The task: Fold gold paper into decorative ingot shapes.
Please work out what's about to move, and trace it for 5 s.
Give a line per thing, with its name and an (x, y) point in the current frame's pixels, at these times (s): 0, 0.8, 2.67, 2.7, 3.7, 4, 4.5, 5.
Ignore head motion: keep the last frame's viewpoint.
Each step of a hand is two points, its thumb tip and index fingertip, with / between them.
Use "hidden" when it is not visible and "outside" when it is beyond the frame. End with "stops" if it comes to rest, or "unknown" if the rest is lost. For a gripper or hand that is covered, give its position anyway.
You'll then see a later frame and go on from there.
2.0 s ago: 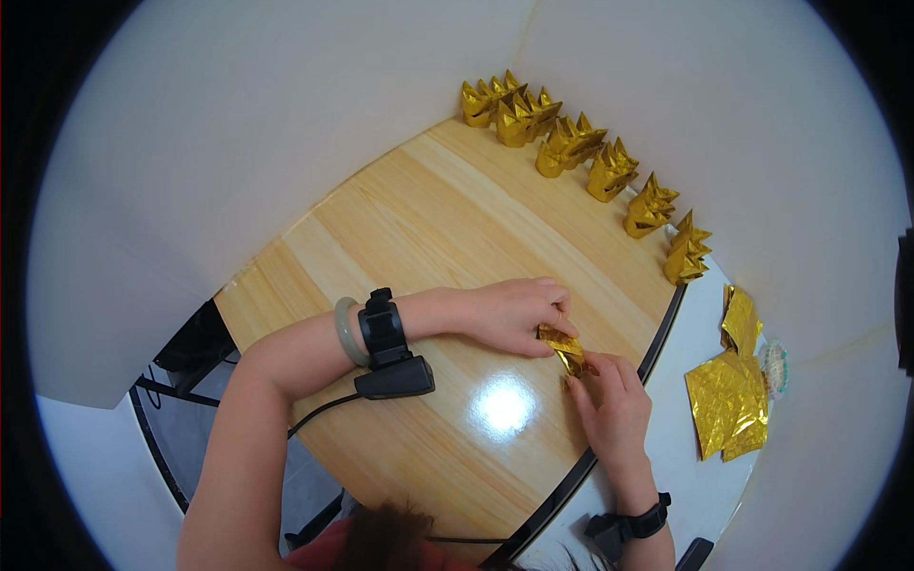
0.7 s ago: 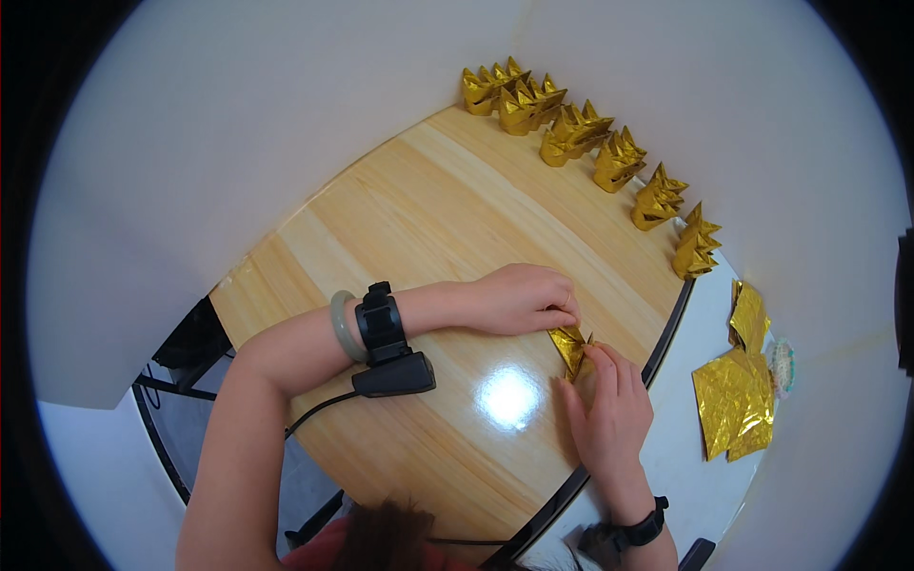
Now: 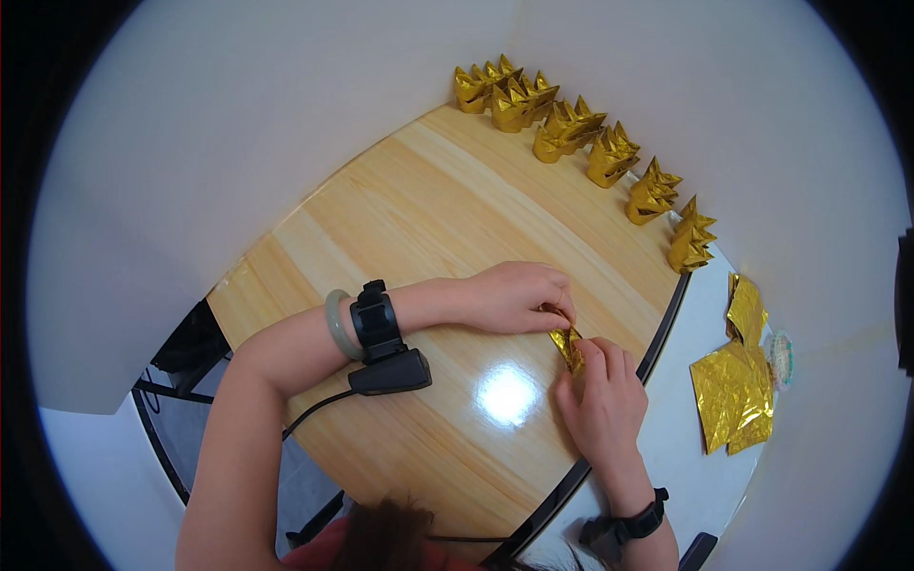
gold foil paper ingot: (568, 347) (568, 352) (565, 366) (559, 363) (557, 352) (558, 347) (550, 354) (545, 351)
left hand: (563, 328)/(564, 325) (553, 339)/(567, 336) (564, 370)/(561, 360) (559, 364)/(559, 358) (531, 372)/(557, 338) (542, 361)/(558, 333) (547, 337)/(549, 327) (536, 348)/(547, 336)
right hand: (574, 372)/(582, 348) (555, 388)/(580, 355) (579, 383)/(595, 351) (581, 382)/(592, 357) (566, 375)/(571, 361) (566, 361)/(587, 344) (569, 363)/(585, 347) (557, 374)/(567, 344)

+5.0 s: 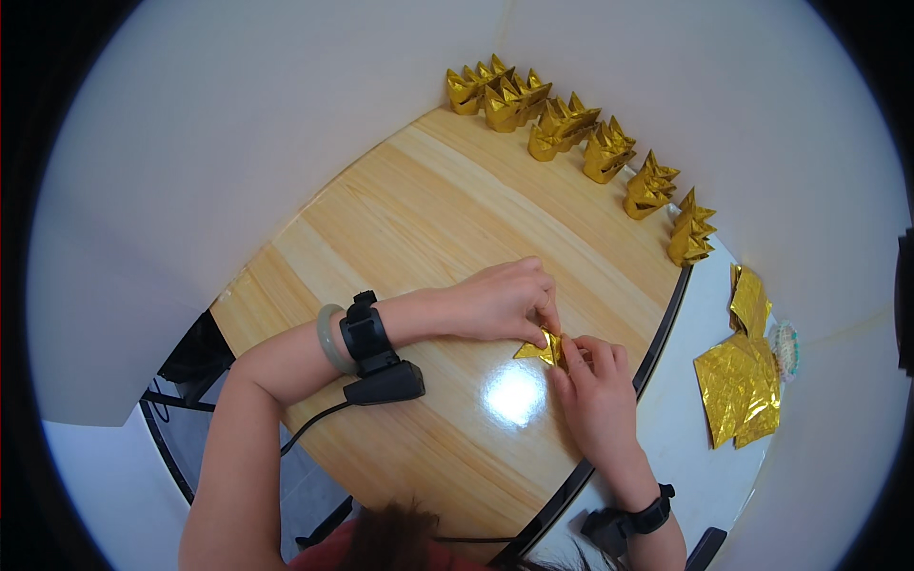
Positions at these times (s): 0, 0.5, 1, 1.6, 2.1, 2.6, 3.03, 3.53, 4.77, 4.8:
gold foil paper ingot: (547, 350) (544, 351) (555, 352) (548, 349) (551, 350) (549, 347) (549, 349) (552, 355) (574, 343) (577, 345)
left hand: (538, 347)/(548, 334) (536, 343)/(542, 336) (538, 342)/(543, 334) (528, 349)/(554, 336) (528, 350)/(554, 337) (533, 352)/(552, 335) (528, 350)/(555, 336) (536, 350)/(553, 350) (544, 370)/(567, 338) (549, 367)/(568, 336)
right hand: (559, 372)/(568, 342) (520, 407)/(567, 339) (545, 474)/(569, 395) (570, 368)/(571, 351) (575, 377)/(573, 362) (564, 372)/(570, 360) (571, 367)/(575, 358) (570, 366)/(581, 347) (569, 367)/(593, 335) (569, 367)/(593, 334)

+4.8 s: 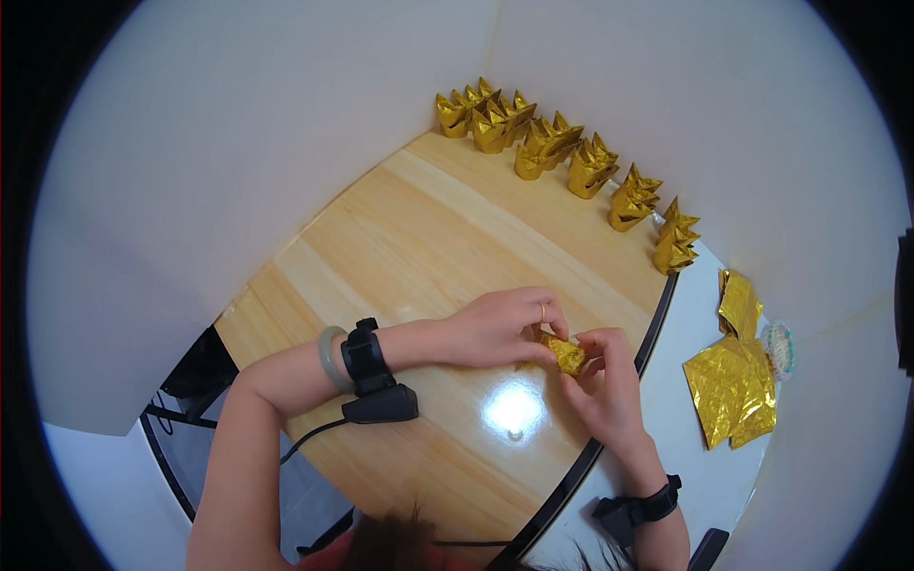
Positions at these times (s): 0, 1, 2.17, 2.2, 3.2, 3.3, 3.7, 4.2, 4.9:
gold foil paper ingot: (566, 354) (579, 357) (575, 362) (575, 359) (571, 384) (570, 386) (565, 381) (567, 352) (530, 140)
left hand: (539, 376)/(556, 346) (562, 347)/(566, 336) (560, 331)/(564, 330) (559, 330)/(563, 330) (546, 386)/(556, 373) (546, 384)/(553, 374) (540, 382)/(551, 376) (537, 353)/(537, 341) (511, 120)/(518, 123)
right hand: (558, 376)/(580, 343) (595, 345)/(564, 333) (600, 345)/(594, 329) (599, 344)/(594, 328) (594, 407)/(599, 381) (594, 408)/(597, 384) (596, 404)/(593, 387) (595, 382)/(601, 357) (583, 358)/(582, 349)

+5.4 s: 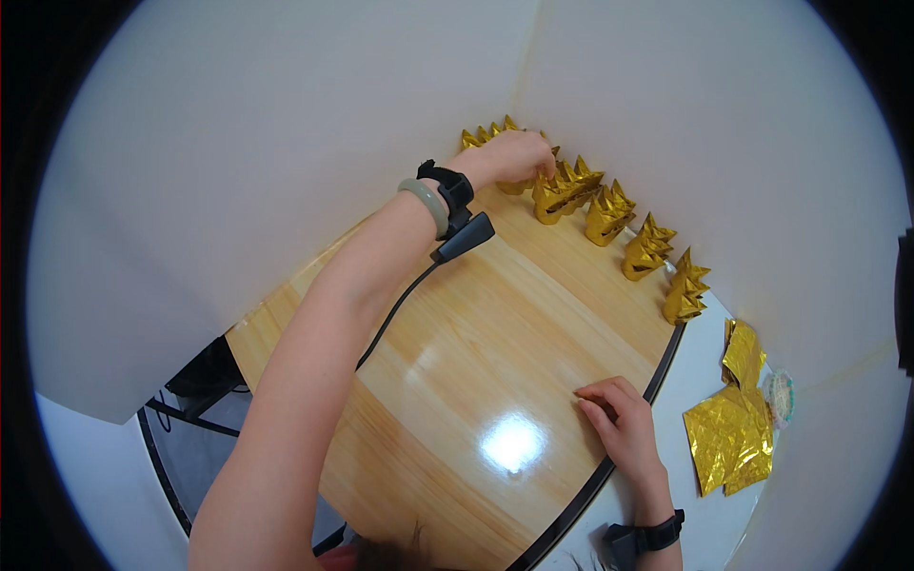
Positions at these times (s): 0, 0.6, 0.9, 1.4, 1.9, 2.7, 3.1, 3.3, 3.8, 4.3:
gold foil sheet with beige back: (724, 438) (724, 438) (730, 430) (739, 425) (652, 391) (594, 405) (582, 406) (584, 405) (593, 393) (599, 379)
left hand: (532, 172)/(544, 175) (583, 409)/(588, 412) (585, 444)/(588, 445) (592, 429)/(596, 435) (595, 377)/(611, 371) (554, 418)/(594, 357) (525, 402)/(570, 389) (529, 406)/(562, 387) (532, 409)/(576, 371) (564, 402)/(594, 366)
right hand: (587, 405)/(585, 394) (700, 432)/(731, 397) (687, 437)/(716, 408) (715, 451)/(721, 423) (670, 388)/(680, 361) (585, 449)/(631, 371) (591, 478)/(593, 402) (595, 471)/(599, 407) (597, 443)/(605, 390) (614, 404)/(637, 366)

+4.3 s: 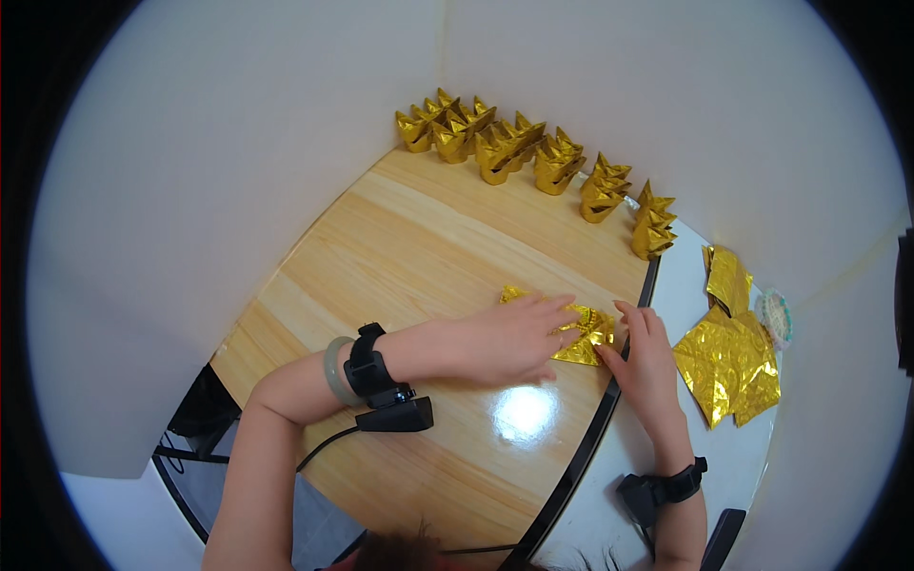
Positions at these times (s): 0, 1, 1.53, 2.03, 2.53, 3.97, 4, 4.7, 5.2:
gold foil sheet with beige back: (564, 327) (559, 325) (559, 298) (556, 294) (582, 322) (579, 329) (579, 329) (579, 330) (568, 331)
left hand: (546, 359)/(570, 316) (500, 376)/(550, 355) (520, 334)/(548, 338) unknown
right hand: (600, 352)/(616, 309) (579, 365)/(608, 306) (592, 355)/(588, 332) (542, 392)/(580, 313) (529, 425)/(571, 342) (585, 337)/(614, 293) (581, 339)/(609, 294) (606, 334)/(621, 303) (593, 347)/(601, 327)

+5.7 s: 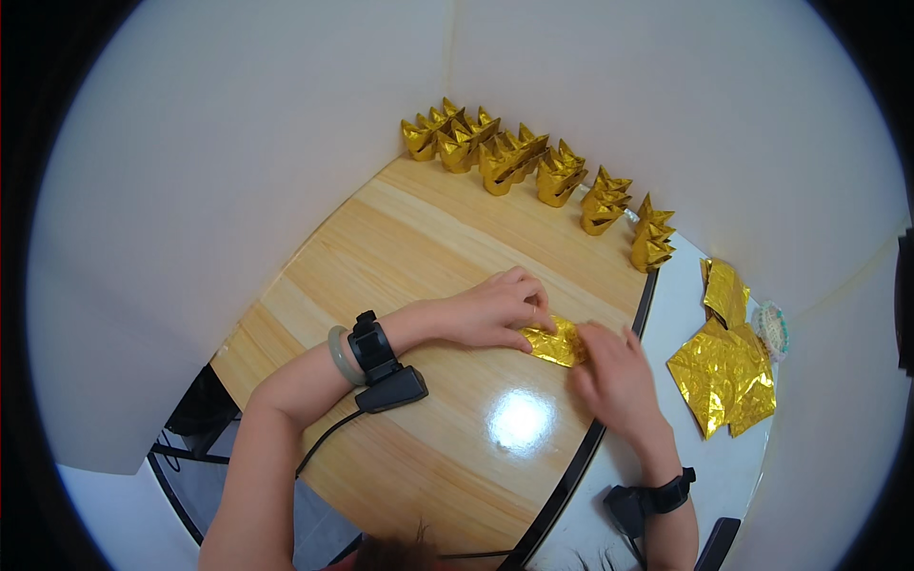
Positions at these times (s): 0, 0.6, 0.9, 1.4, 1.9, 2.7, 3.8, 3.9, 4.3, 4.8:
left hand: (524, 355)/(549, 333) (519, 358)/(554, 321) (517, 358)/(553, 310) (528, 365)/(557, 326) (534, 375)/(531, 360) (539, 354)/(543, 340) (537, 348)/(547, 339) (537, 356)/(550, 340) (532, 378)/(552, 347) (543, 356)/(565, 336)
right hand: (578, 373)/(581, 342) (569, 388)/(618, 321) (542, 412)/(564, 336) (561, 382)/(570, 337) (575, 377)/(574, 364) (565, 364)/(579, 333) (574, 404)/(583, 354) (569, 405)/(572, 357) (576, 387)/(566, 371) (560, 371)/(575, 348)

